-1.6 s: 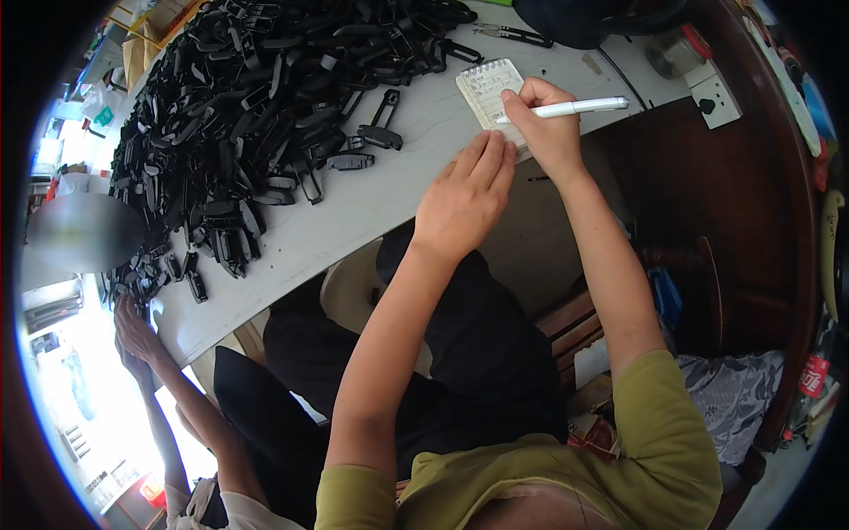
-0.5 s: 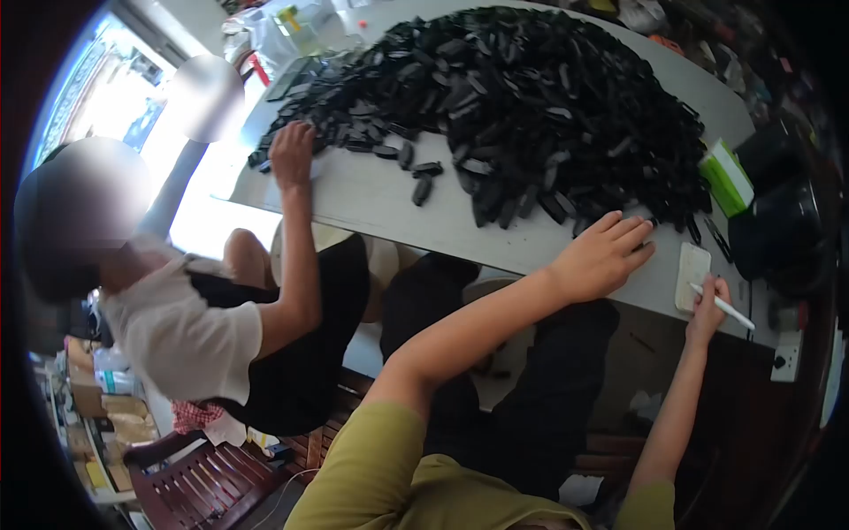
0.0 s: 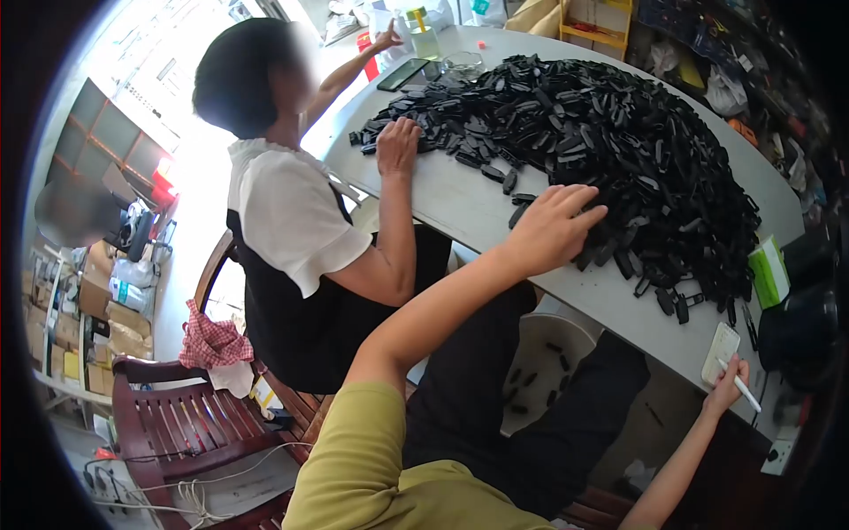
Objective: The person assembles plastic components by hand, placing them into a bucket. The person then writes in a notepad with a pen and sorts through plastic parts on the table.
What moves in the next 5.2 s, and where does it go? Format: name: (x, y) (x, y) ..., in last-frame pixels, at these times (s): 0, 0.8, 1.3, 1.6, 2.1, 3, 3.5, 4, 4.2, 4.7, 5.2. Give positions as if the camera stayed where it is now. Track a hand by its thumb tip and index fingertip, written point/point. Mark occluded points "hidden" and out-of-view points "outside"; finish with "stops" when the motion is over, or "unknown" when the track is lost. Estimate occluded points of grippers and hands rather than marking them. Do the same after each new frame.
white pen: (740, 386) (740, 387) (737, 388) (738, 389) (736, 391) (739, 393) (743, 390) (754, 374) (745, 308) (708, 246) (755, 249)
left hand: (580, 236)/(604, 212) (538, 89)/(537, 52) (564, 71)/(558, 35) (668, 182)/(691, 149) (565, 48)/(552, 10) (596, 78)/(598, 40) (693, 398)/(718, 385) (690, 382)/(712, 376) (689, 385)/(713, 376) (683, 388)/(705, 377) (687, 384)/(712, 375)
right hand: (739, 354)/(731, 372) (739, 353)/(730, 372) (734, 354)/(728, 370) (735, 354)/(728, 372) (735, 357)/(727, 374) (734, 356)/(732, 357) (740, 354)/(732, 368) (753, 342)/(739, 356) (737, 308)/(741, 302) (724, 260)/(721, 224) (749, 257)/(754, 238)

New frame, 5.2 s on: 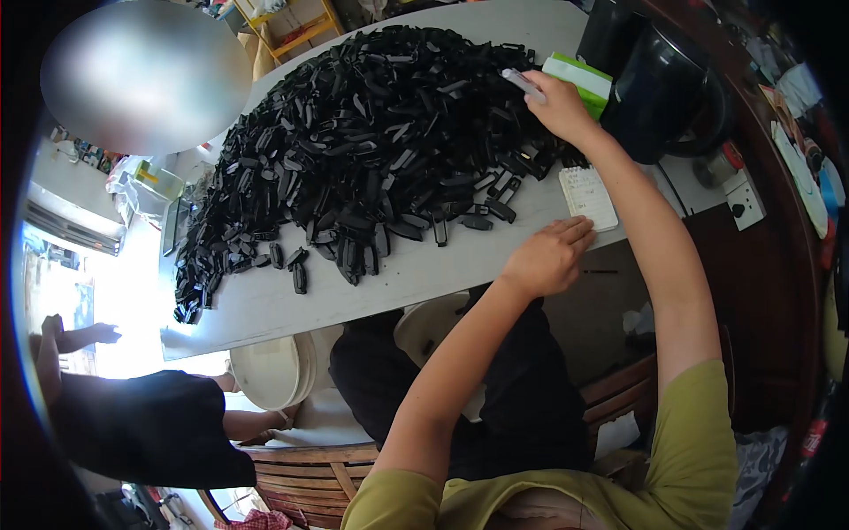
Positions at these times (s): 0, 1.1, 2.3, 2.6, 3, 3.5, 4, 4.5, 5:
white pen: (527, 87) (449, 45) (634, 207) (635, 208) (634, 201) (625, 203) stops
right hand: (526, 100)/(516, 79) (450, 69)/(442, 50) (590, 184)/(599, 196) (592, 180)/(599, 187) (593, 183)/(604, 205) (585, 190)/(597, 210) stops

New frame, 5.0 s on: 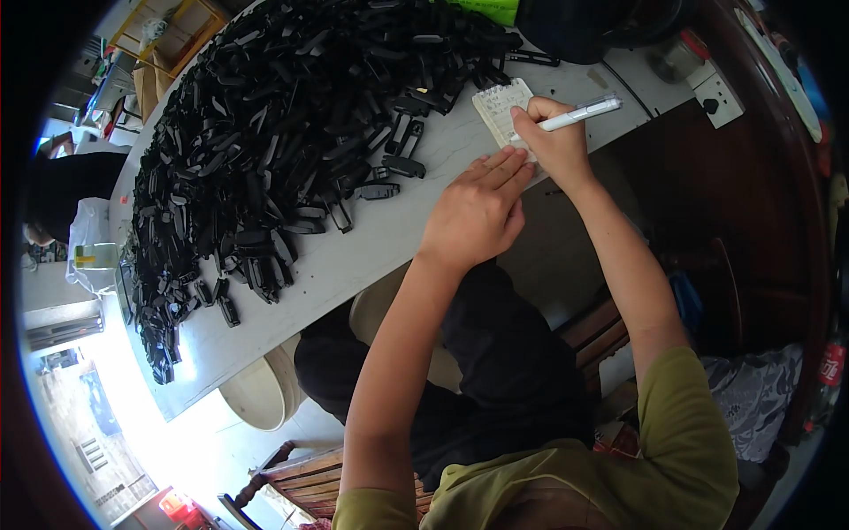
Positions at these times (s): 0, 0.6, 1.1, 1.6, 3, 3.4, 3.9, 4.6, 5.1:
white pen: (568, 118) (565, 119) (567, 119) (568, 120) (590, 109) (583, 111) stops
right hand: (510, 112)/(532, 133) (509, 114)/(531, 134) (513, 111)/(537, 134) (514, 113)/(536, 134) (532, 89)/(553, 120) (530, 102)/(551, 126) unknown

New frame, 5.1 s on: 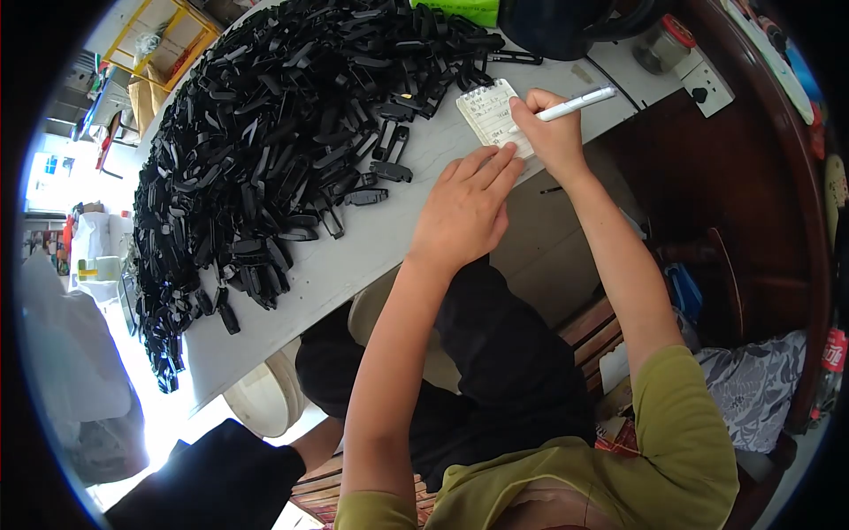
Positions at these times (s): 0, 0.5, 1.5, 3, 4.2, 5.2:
white pen: (563, 108) (564, 108) (559, 108) (583, 149) hidden hidden
small spiral notepad: (495, 118) (495, 118) (495, 118) (534, 146) (615, 58) (615, 68)
left hand: (499, 203)/(517, 164) (496, 206)/(521, 165) (499, 206)/(520, 162) (506, 218)/(530, 177) (470, 254)/(478, 218) (300, 282)/(228, 250)

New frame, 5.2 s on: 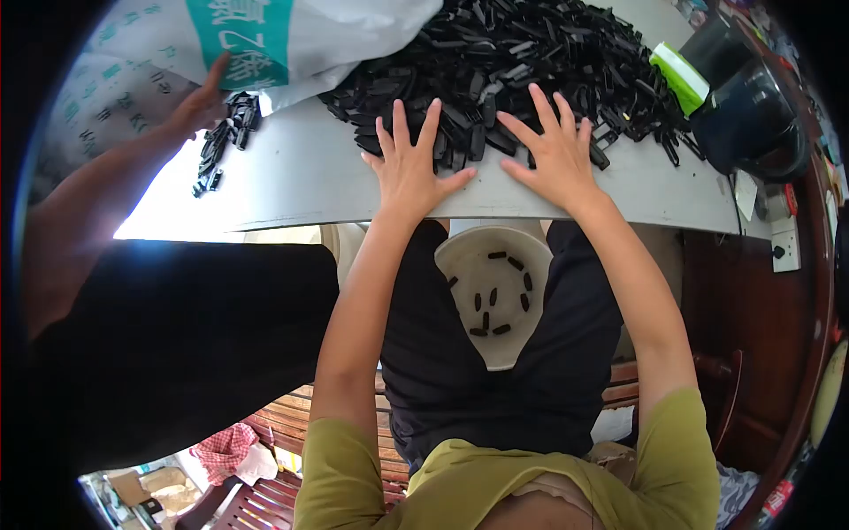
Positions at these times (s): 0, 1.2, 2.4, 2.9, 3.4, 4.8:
left hand: (468, 177)/(437, 103) (414, 183)/(363, 151) (314, 212)/(275, 216) (301, 156)/(269, 155) (302, 155)/(276, 153) (402, 213)/(399, 206)
right hand: (513, 160)/(507, 118) (587, 225)/(567, 224) (341, 227)/(318, 210) (338, 217)/(320, 190) (339, 219)/(322, 189) (343, 213)/(331, 195)

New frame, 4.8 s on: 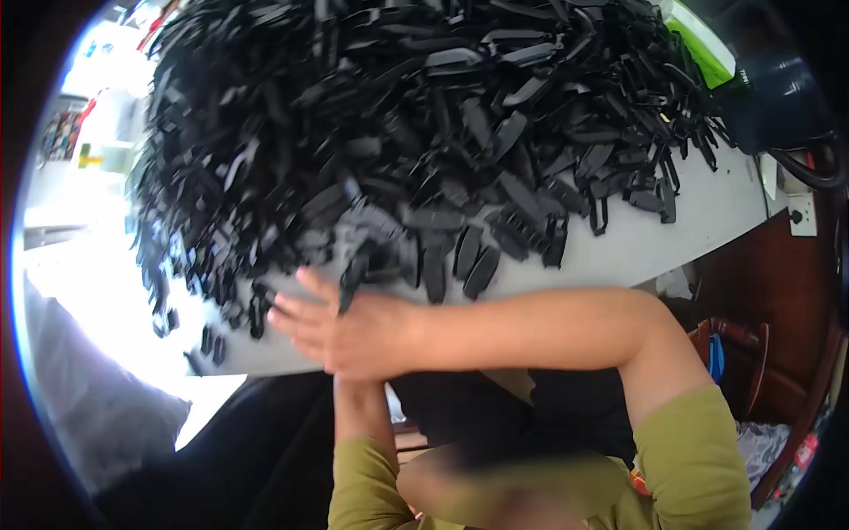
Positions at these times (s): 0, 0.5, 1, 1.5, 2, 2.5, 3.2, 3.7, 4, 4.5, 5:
left hand: (387, 269)/(381, 261) (475, 240)/(472, 232) (514, 239)/(514, 230) (516, 234)/(517, 225) (501, 244)/(504, 237) (387, 378)/(376, 357) unknown
right hand: (330, 357)/(304, 337) (310, 360)/(279, 320) (328, 370)/(293, 349) (329, 373)/(294, 355) (328, 381)/(290, 351) (342, 370)/(298, 347) (335, 357)/(301, 333) (354, 378)/(333, 366) (446, 434)/(432, 431) (505, 349)/(505, 341) (506, 354)/(507, 345)

